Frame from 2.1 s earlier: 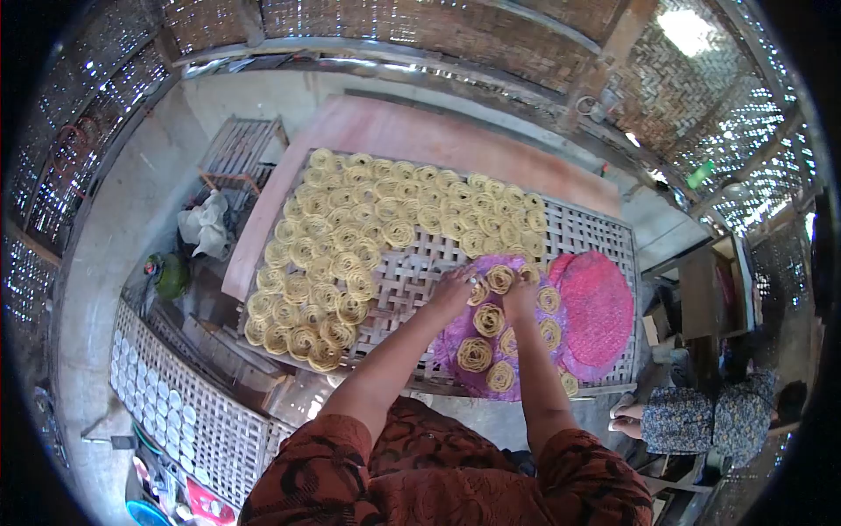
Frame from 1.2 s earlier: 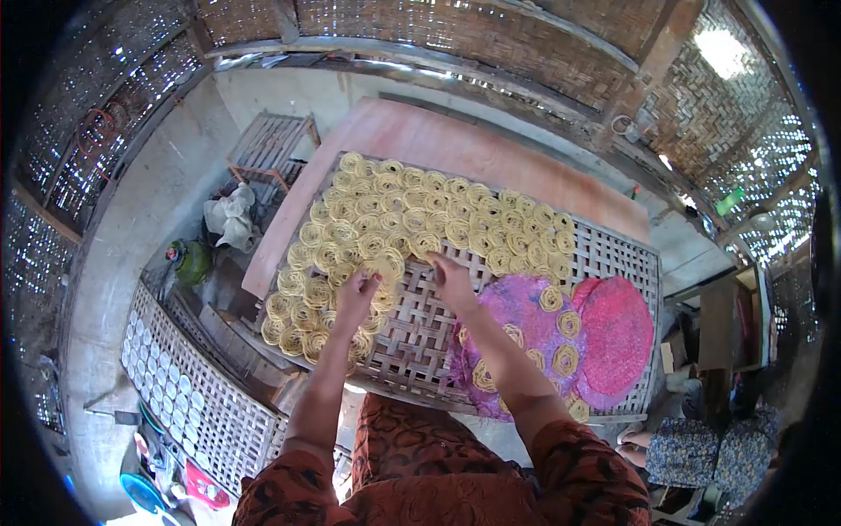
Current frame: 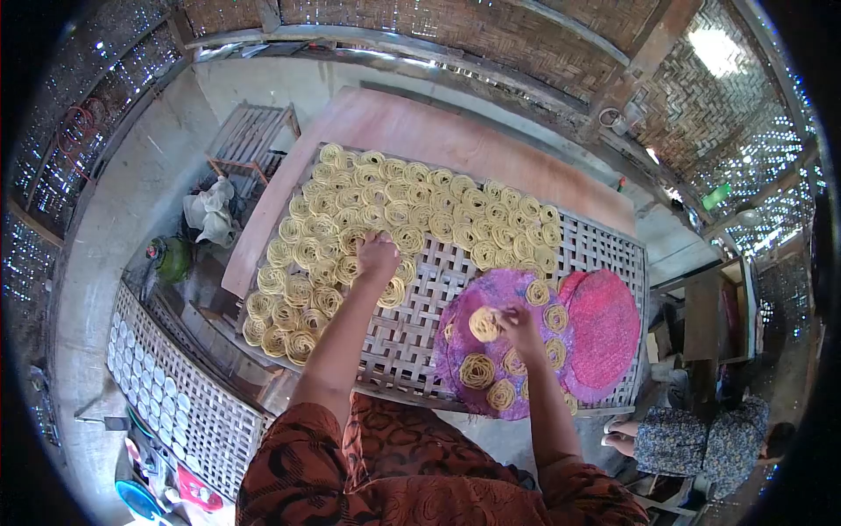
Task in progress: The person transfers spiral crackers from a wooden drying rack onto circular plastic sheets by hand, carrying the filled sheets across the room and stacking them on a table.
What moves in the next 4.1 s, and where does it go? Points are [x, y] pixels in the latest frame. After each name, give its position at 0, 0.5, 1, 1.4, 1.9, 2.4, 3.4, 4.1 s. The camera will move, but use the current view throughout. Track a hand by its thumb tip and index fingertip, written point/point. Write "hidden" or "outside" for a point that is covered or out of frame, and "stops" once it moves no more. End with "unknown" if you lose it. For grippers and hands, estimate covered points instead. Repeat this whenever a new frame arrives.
yellow spiral cracker: [485, 323] [434, 242] [434, 243] [434, 243] [434, 243] [434, 243] hidden hidden
yellow spiral cracker: [537, 293] [537, 293] [538, 294] [452, 261] [422, 264] [422, 264] [422, 264] hidden
yellow spiral cracker: [477, 371] [477, 371] [477, 371] [477, 371] [477, 371] [483, 366] [396, 268] hidden
yellow spiral cracker: [555, 317] [555, 317] [555, 317] [555, 317] [555, 310] [556, 302] [456, 253] hidden
left hand: [397, 257]/[392, 252] [399, 252]/[395, 250] [392, 283]/[388, 267] [387, 279]/[386, 272] [426, 329]/[427, 312] [487, 373]/[489, 366] [408, 260]/[403, 253] [471, 364]/[477, 355]
right hand: [498, 314]/[499, 309] [445, 266]/[431, 251] [545, 297]/[550, 289] [462, 268]/[460, 257] [542, 305]/[550, 296] [558, 305]/[562, 302] [480, 280]/[474, 260] [526, 355]/[530, 345]

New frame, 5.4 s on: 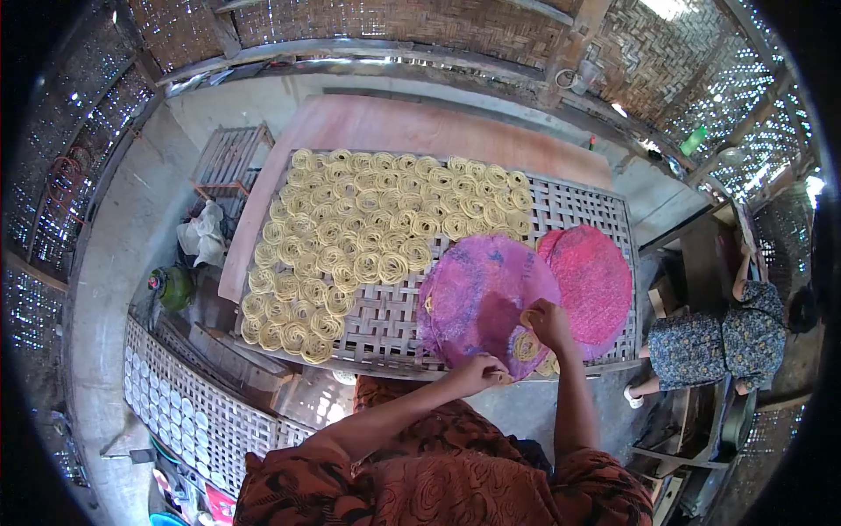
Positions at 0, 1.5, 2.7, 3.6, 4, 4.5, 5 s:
purple round plastic sheet: [489, 304] [489, 304] [563, 277] [594, 275] stops
yellow spiral cracker: [524, 346] [496, 343] hidden hidden hidden hidden hidden
yellow spiral cracker: hidden hidden [447, 305] [452, 308] [340, 331] hidden hidden
yellow spiral cracker: hidden hidden [521, 285] [521, 285] [510, 287] [385, 337] [383, 348]
left hand: [498, 377]/[504, 366] [453, 381]/[461, 372] [450, 347]/[455, 333] [451, 307]/[446, 298] [352, 329]/[342, 319] [319, 348]/[316, 333] [402, 356]/[400, 340]
right hand: [531, 313]/[531, 307] [495, 341]/[496, 330] [606, 284]/[604, 280] [519, 278]/[521, 267] [520, 277]/[522, 273] [409, 342]/[400, 331] [490, 315]/[489, 299]

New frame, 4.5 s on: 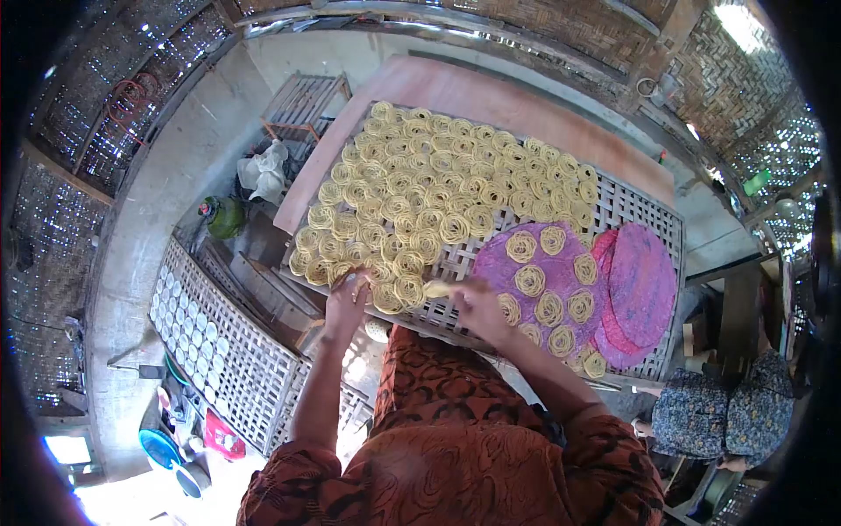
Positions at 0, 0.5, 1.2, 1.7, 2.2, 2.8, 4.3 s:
yellow spiral cracker: [438, 288] [432, 301] [425, 315] [425, 315] [425, 315] [425, 315] hidden
yellow spiral cracker: [530, 280] [530, 280] [485, 281] [430, 301] [446, 300] [446, 300] hidden
yellow spiral cracker: [506, 309] [506, 309] [489, 327] [413, 286] hidden hidden hidden
yellow spiral cracker: [522, 246] [522, 246] [522, 246] [522, 246] [522, 246] [485, 244] hidden
yellow spiral cracker: [552, 239] [552, 239] [552, 239] [552, 239] [552, 239] [552, 239] [516, 200]
left hand: [368, 288]/[369, 272] [447, 314]/[449, 298] [489, 332]/[491, 317] [414, 298]/[415, 289] [394, 288]/[392, 275] [388, 287]/[388, 273] [490, 274]/[484, 253]
right hand: [459, 300]/[452, 287] [538, 295]/[541, 279] [500, 279]/[500, 268] [439, 294]/[435, 283] [487, 278]/[483, 268] [490, 235]/[495, 230] [527, 204]/[531, 192]

